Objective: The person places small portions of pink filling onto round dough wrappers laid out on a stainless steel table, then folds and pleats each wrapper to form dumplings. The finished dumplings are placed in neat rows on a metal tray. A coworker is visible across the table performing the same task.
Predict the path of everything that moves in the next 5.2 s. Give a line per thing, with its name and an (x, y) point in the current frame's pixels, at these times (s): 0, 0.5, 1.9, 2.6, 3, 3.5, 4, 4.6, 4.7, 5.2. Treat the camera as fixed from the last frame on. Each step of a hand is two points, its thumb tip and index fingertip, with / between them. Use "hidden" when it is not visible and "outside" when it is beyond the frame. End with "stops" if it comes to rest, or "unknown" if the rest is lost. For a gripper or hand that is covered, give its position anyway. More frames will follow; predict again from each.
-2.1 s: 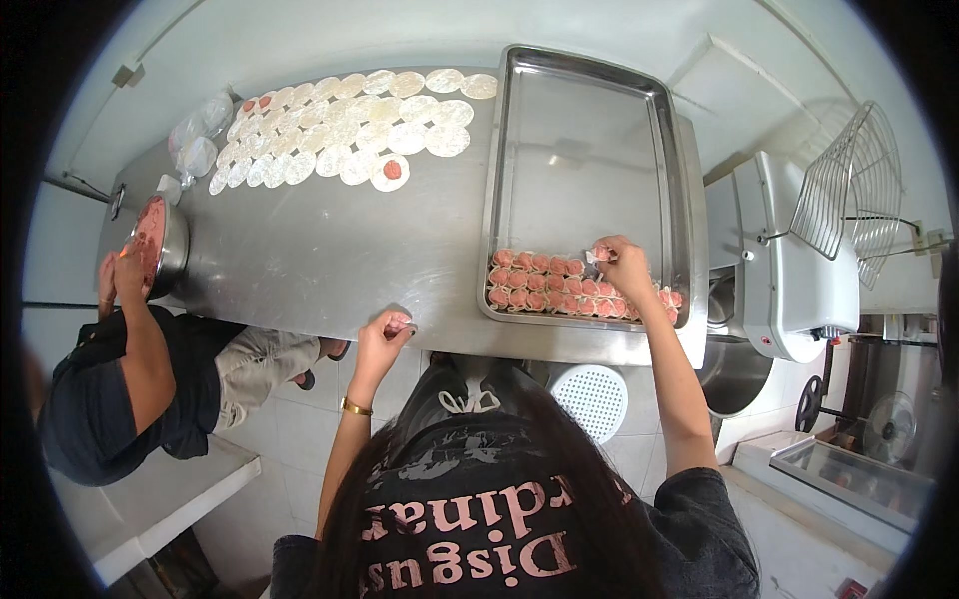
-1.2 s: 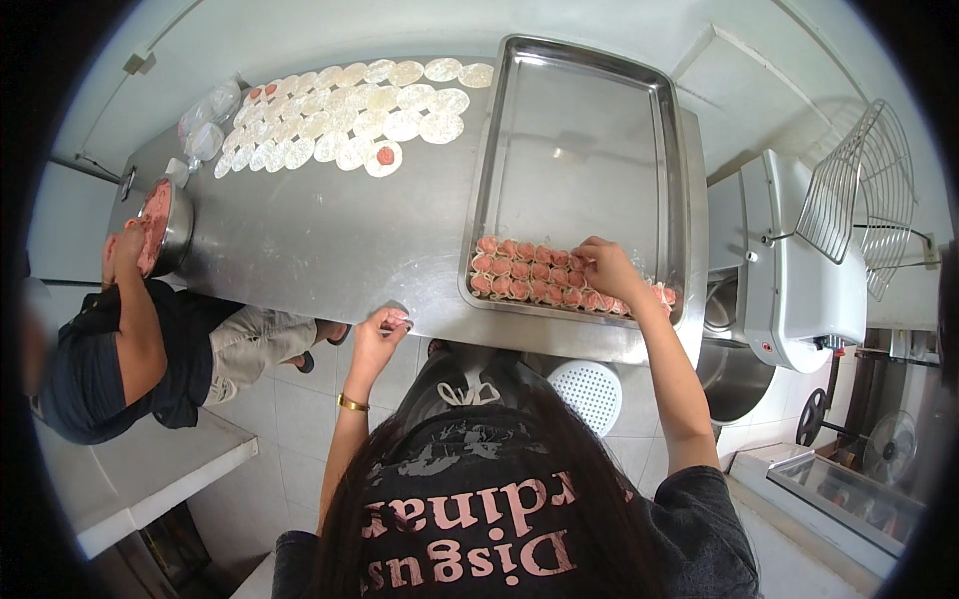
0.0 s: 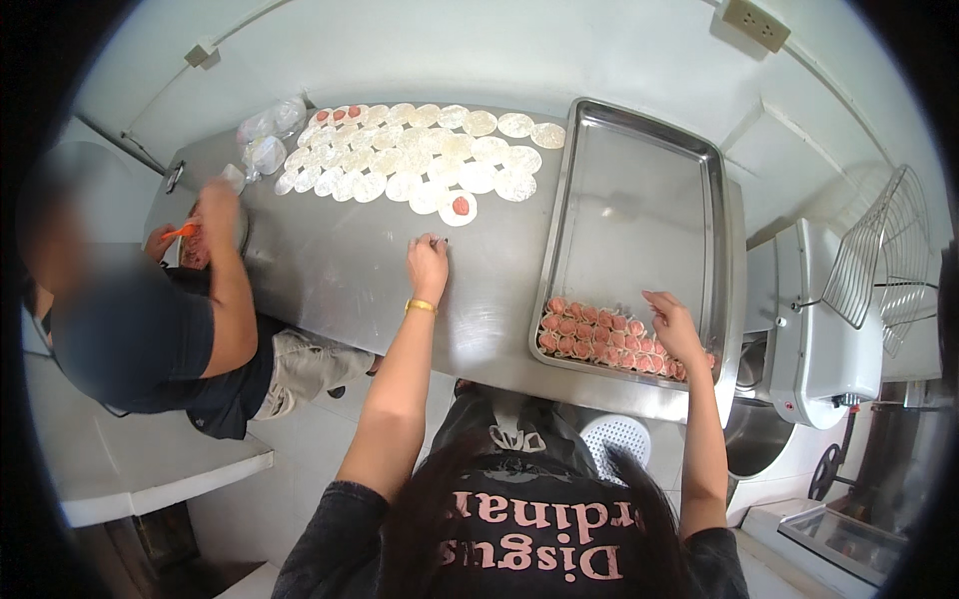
round wrapper with pink filling: (458, 207) (444, 221) (460, 329) (458, 316) (467, 315) (475, 340) stops
left hand: (442, 242)/(435, 239) (434, 223)/(441, 219) (453, 335)/(458, 324) (450, 316)/(457, 317) (453, 323)/(456, 312) (470, 346)/(468, 337) (475, 349)/(477, 336) stops
right hand: (657, 319)/(644, 295) (587, 345)/(573, 321) (474, 340)/(475, 330) (483, 323)/(488, 310) (493, 332)/(493, 318) (496, 346)/(491, 331) (491, 354)/(488, 333) (494, 350)/(486, 331) (499, 354)/(491, 336) (501, 351)/(495, 332)

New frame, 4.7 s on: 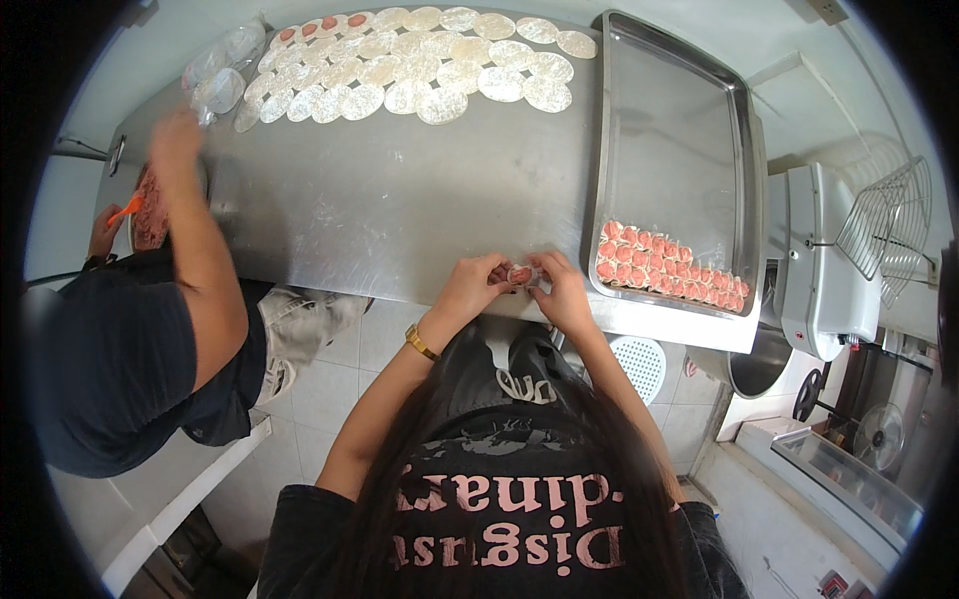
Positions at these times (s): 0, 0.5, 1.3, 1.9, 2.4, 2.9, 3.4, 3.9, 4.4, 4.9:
round wrapper with pink filling: (518, 276) (524, 271) (528, 271) (526, 265) (614, 245) (686, 238) (684, 233) (681, 242) stops
left hand: (514, 282)/(509, 268) (517, 276)/(507, 265) (518, 278)/(517, 263) (518, 273)/(520, 251) (463, 278)/(456, 262) (468, 291)/(459, 278) (478, 304)/(465, 291) stops
right hand: (539, 284)/(530, 264) (541, 280)/(532, 259) (537, 284)/(531, 258) (533, 276)/(529, 256) (622, 254)/(622, 232) (681, 243)/(681, 231) (677, 233)/(680, 230) (678, 244)/(677, 238) (686, 258)/(675, 247) (685, 253)/(671, 240)

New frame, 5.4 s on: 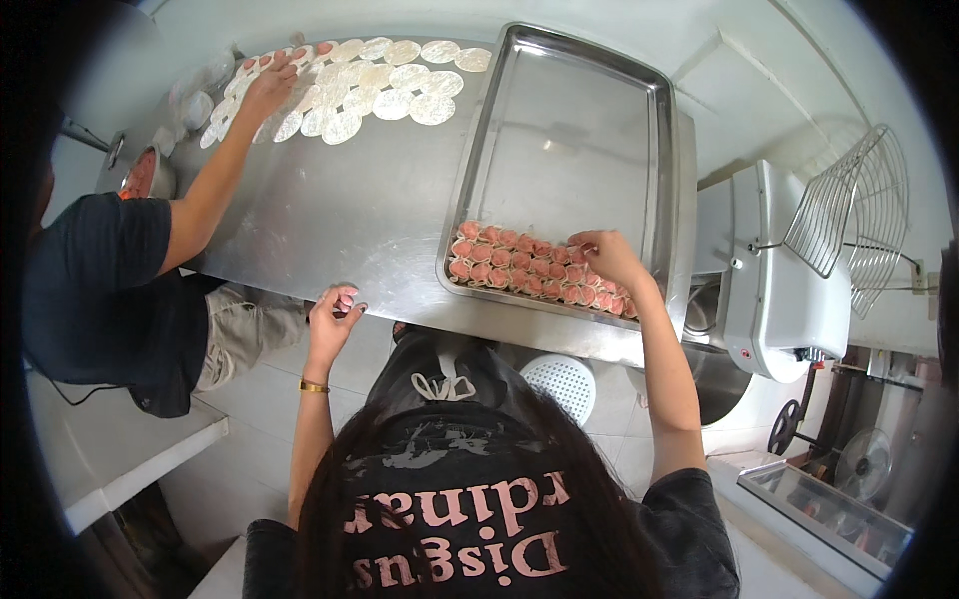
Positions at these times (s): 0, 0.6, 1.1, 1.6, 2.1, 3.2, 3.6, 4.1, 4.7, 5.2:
round wrapper with pink filling: (249, 64) (249, 64) (249, 64) (249, 64) (257, 68) (278, 63) (333, 213) (375, 261) (360, 243) (367, 263)
left hand: (362, 308)/(354, 294) (365, 307)/(357, 294) (275, 193)/(277, 199) (238, 83)/(239, 86) (247, 77)/(247, 79) (269, 71)/(284, 64) (324, 216)/(341, 207) (364, 269)/(372, 255) (359, 249)/(363, 241) (366, 269)/(364, 259)
right hand: (588, 254)/(574, 247) (598, 252)/(579, 247) (609, 236)/(590, 218) (539, 242)/(534, 227) (466, 206)/(467, 195) (385, 159)/(384, 154) (362, 221)/(362, 222) (400, 269)/(399, 258) (378, 260)/(383, 246) (387, 273)/(386, 256)

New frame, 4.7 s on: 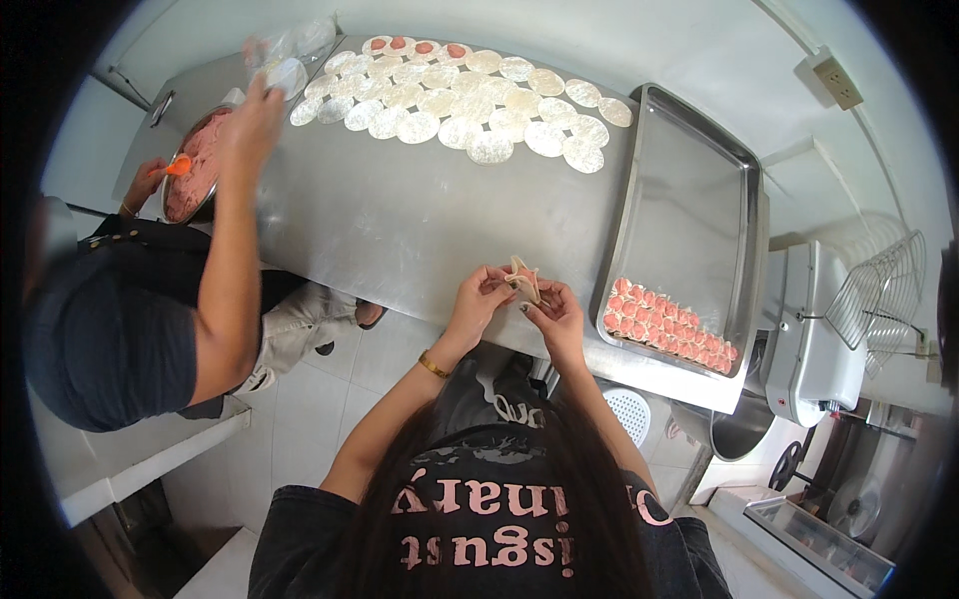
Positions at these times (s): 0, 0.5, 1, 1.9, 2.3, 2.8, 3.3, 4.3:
round wrapper with pink filling: (523, 282) (519, 299) (522, 309) (527, 312) (528, 310) (531, 309) (554, 312) (692, 309)
left hand: (510, 284)/(512, 276) (507, 302)/(506, 292) (519, 318)/(515, 302) (526, 321)/(519, 308) (524, 318)/(519, 303) (523, 317)/(520, 303) (457, 312)/(458, 301) (496, 353)/(494, 341)
right hand: (532, 299)/(536, 285) (530, 310)/(531, 293) (538, 317)/(531, 300) (539, 322)/(534, 300) (534, 321)/(533, 301) (538, 326)/(540, 295) (556, 320)/(555, 300) (686, 310)/(684, 300)

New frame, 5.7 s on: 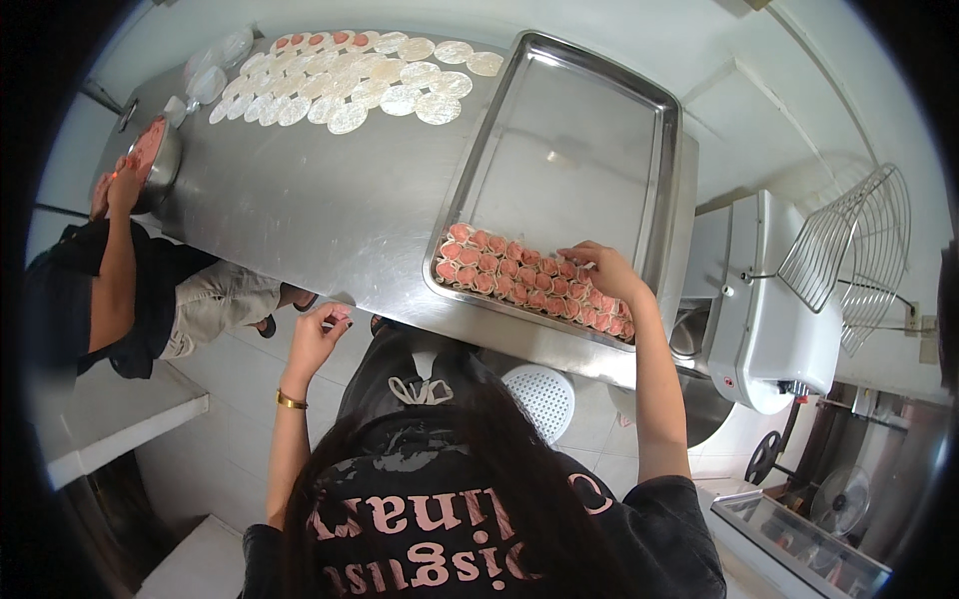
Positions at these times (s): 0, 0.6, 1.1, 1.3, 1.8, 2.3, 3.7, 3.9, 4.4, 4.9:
round wrapper with pink filling: (282, 42) (282, 42) (282, 42) (282, 42) (282, 42) (282, 42) (340, 180) (352, 244) (366, 260) (358, 240)
left hand: (347, 324)/(345, 312) (342, 327)/(341, 315) (337, 318)/(337, 310) (332, 312)/(333, 305) (334, 288)/(336, 280) (265, 95)/(266, 100) (327, 160)/(346, 163) (335, 229)/(351, 231) (352, 265)/(361, 251) (339, 248)/(342, 242)
right hand: (586, 270)/(565, 254) (593, 267)/(575, 253) (591, 266)/(574, 255) (587, 271)/(571, 261) (575, 272)/(558, 256) (588, 244)/(573, 225) (364, 183)/(360, 184) (370, 239)/(370, 239) (377, 266)/(376, 256) (369, 253)/(375, 242)

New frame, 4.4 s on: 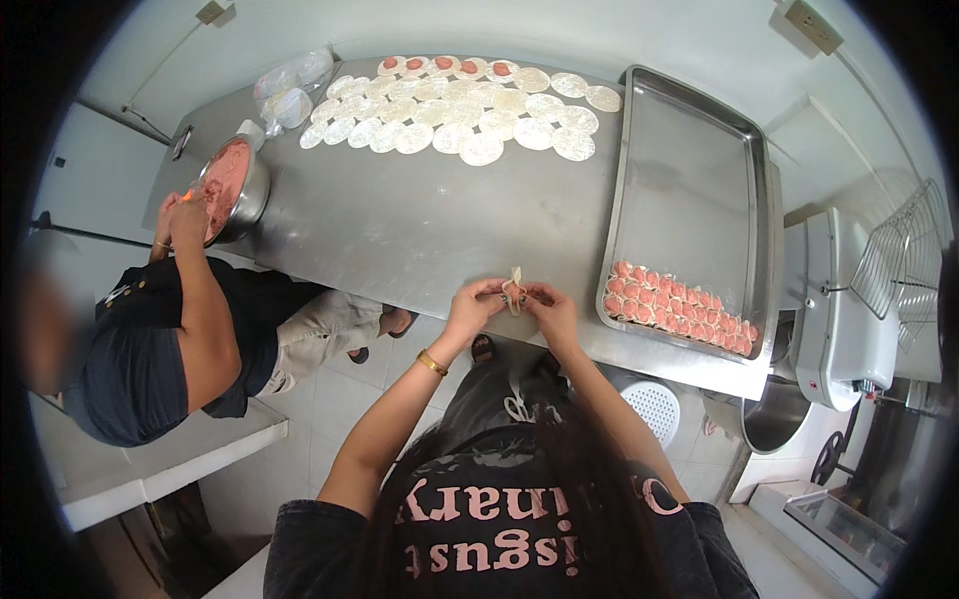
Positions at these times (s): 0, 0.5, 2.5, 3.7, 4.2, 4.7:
round wrapper with pink filling: (514, 292) (515, 273) (544, 309) (554, 299) (576, 299) (720, 282)
left hand: (502, 297)/(508, 283) (499, 283)/(499, 276) (539, 316)/(529, 304) (546, 306)/(545, 285) (503, 298)/(504, 279) (482, 335)/(478, 319)
right hand: (526, 297)/(522, 287) (528, 287)/(531, 275) (555, 317)/(549, 299) (560, 311)/(561, 284) (581, 308)/(583, 290) (724, 288)/(722, 276)

